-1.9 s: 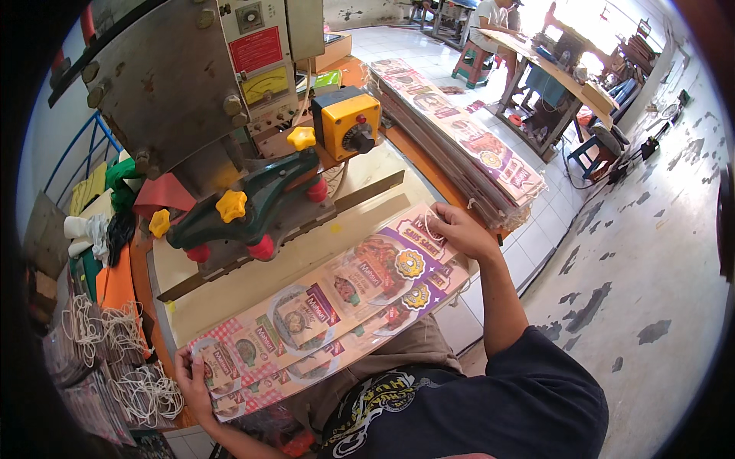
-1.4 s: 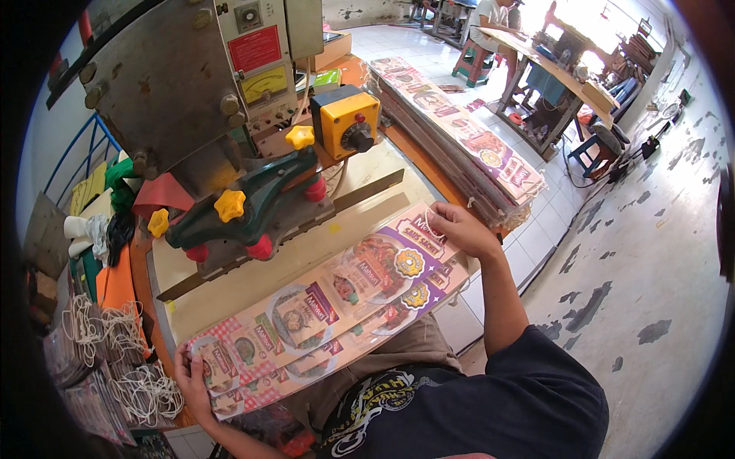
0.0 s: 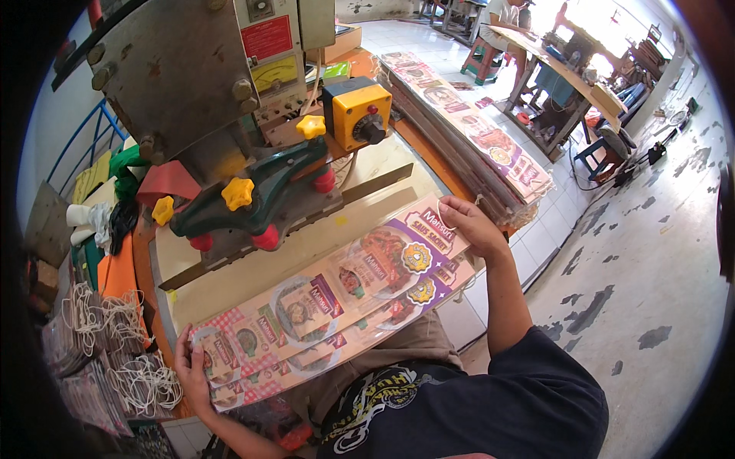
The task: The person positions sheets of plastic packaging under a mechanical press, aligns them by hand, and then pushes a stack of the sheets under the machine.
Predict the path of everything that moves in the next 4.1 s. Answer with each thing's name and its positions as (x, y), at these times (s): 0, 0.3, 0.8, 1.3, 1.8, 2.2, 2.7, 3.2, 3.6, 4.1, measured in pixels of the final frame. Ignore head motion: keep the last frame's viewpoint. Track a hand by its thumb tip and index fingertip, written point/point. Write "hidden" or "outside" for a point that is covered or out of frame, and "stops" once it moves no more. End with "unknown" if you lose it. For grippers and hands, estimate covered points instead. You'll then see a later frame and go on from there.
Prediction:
left hand: (197, 345)/(190, 328) (197, 345)/(195, 336) (193, 345)/(197, 348) (190, 346)/(193, 342) (190, 344)/(193, 340) (188, 346)/(191, 340) (188, 346)/(191, 340) (188, 345)/(191, 342) (189, 345)/(195, 351) (190, 346)/(196, 354)
right hand: (441, 206)/(433, 211) (442, 207)/(435, 212) (448, 204)/(436, 207) (452, 201)/(437, 208) (455, 198)/(439, 206) (473, 186)/(442, 199) (479, 184)/(448, 186) (477, 189)/(457, 198) (469, 199)/(459, 198) (480, 190)/(459, 197)

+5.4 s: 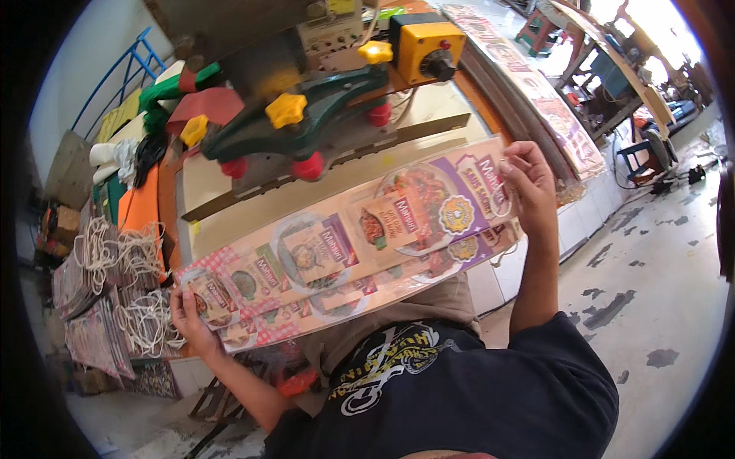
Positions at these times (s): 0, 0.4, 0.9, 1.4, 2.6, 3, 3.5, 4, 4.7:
long printed plastic packaging sheet with string loop: (342, 238) (332, 242) (339, 256) (341, 254) (331, 229) (323, 224) (321, 232) (324, 238) (343, 256)
left hand: (185, 292)/(189, 291) (172, 302)/(171, 293) (168, 303)/(167, 284) (169, 307)/(170, 291) (157, 298)/(153, 287) (155, 302)/(152, 289) (164, 301)/(155, 279) (166, 298)/(159, 276) (198, 296)/(188, 278)
right hand: (507, 166)/(511, 152) (515, 157)/(499, 158) (521, 159)/(504, 156) (524, 159)/(508, 156) (512, 139)/(498, 122) (508, 142)/(499, 123) (522, 144)/(512, 130) (527, 146)/(515, 135) (522, 162)/(511, 155)

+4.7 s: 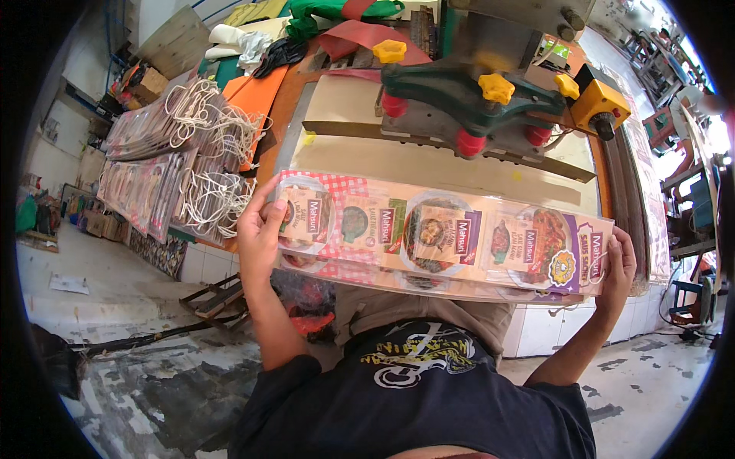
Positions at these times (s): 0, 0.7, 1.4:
long printed plastic packaging sheet with string loop: (454, 236) (449, 225) (452, 184)
left hand: (283, 202)/(279, 180) (279, 194)/(280, 173) (305, 158)/(308, 145)
right hand: (616, 239)/(609, 228) (596, 237)/(599, 218) (577, 204)/(574, 197)

